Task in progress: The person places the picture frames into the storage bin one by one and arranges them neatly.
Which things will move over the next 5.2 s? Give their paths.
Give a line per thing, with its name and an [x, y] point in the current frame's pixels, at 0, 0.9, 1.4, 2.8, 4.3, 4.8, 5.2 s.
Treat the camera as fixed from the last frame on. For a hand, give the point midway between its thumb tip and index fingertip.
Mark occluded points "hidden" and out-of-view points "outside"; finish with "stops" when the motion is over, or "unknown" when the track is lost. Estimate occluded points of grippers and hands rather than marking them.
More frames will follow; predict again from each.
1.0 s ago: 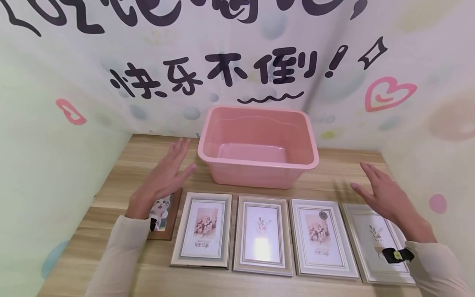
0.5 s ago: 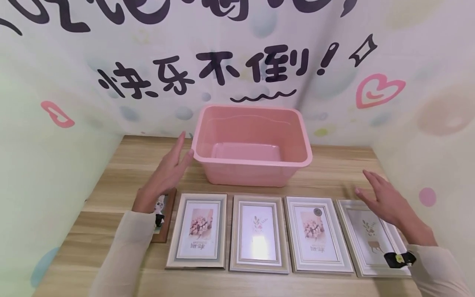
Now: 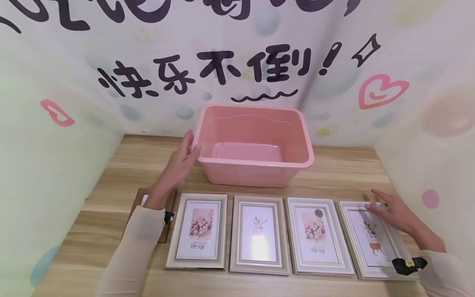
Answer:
white picture frame with potted plant print: [374, 238] [374, 238] [382, 235] [376, 172] [315, 104] [300, 117] [293, 128]
right hand: [367, 198] [371, 208] [386, 203] [401, 144] [344, 80] [318, 94] [307, 107]

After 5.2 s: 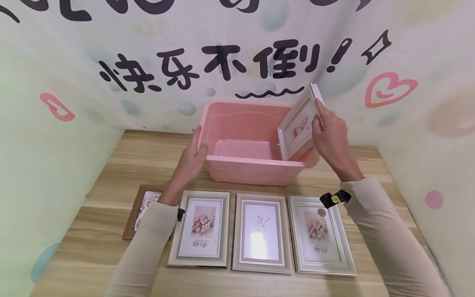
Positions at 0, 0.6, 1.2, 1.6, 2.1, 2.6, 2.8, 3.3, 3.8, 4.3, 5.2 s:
white picture frame with potted plant print: [301, 126] [291, 135] [288, 138] [290, 138] [292, 139] [294, 139] [294, 138] [298, 138] stops
right hand: [315, 105] [296, 121] [293, 125] [299, 127] [298, 126] [298, 122] [301, 121] [316, 129] [326, 147] [315, 180] [314, 203]

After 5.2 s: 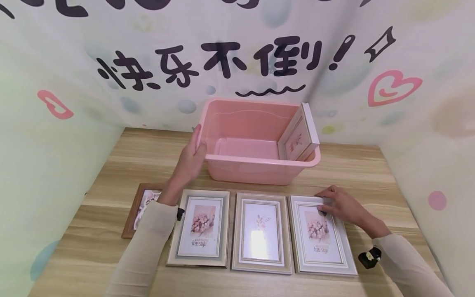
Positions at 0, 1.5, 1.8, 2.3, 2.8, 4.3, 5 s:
white picture frame with pink bouquet print: [321, 234] [332, 231] [335, 220] [341, 194] [342, 166] [310, 109] [296, 119]
right hand: [315, 203] [331, 199] [337, 192] [355, 171] [370, 142] [334, 86] [312, 98]

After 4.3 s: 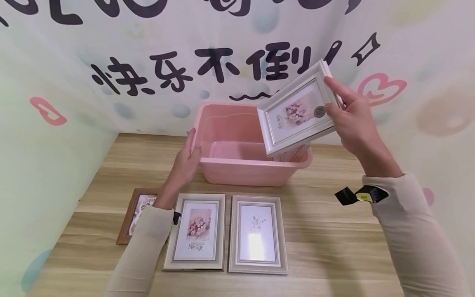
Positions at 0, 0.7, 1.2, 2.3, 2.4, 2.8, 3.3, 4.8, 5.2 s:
white picture frame with pink bouquet print: [300, 111] [287, 121] [281, 131] [278, 137] [279, 137] [281, 137] stops
right hand: [323, 89] [303, 101] [289, 117] [281, 122] [283, 123] [286, 124] [285, 125] [267, 183] [263, 194]

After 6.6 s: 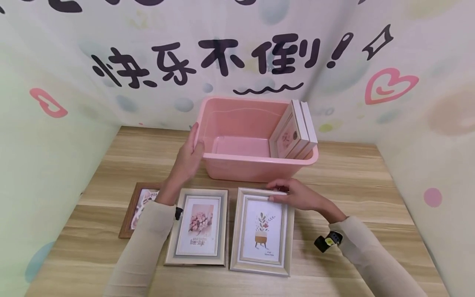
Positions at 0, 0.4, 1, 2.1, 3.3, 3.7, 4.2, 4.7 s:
beige picture frame with potted plant print: [263, 230] [266, 228] [273, 213] [288, 136] [283, 110] [285, 111] [284, 119] [279, 127]
right hand: [267, 196] [270, 199] [278, 184] [322, 103] [305, 86] [302, 88] [297, 97] [284, 112]

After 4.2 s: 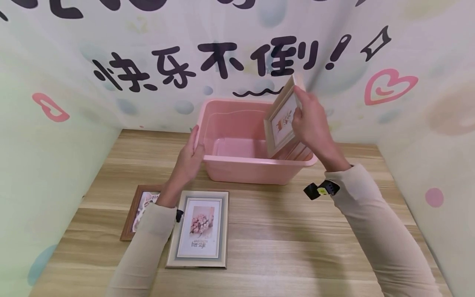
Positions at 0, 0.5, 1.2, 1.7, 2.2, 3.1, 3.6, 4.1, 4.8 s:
beige picture frame with potted plant print: [284, 120] [279, 129] [273, 133] [275, 135] [277, 135] [281, 136] stops
right hand: [296, 98] [283, 113] [273, 120] [279, 120] [280, 120] [247, 145] [228, 182] [219, 193] [217, 195]

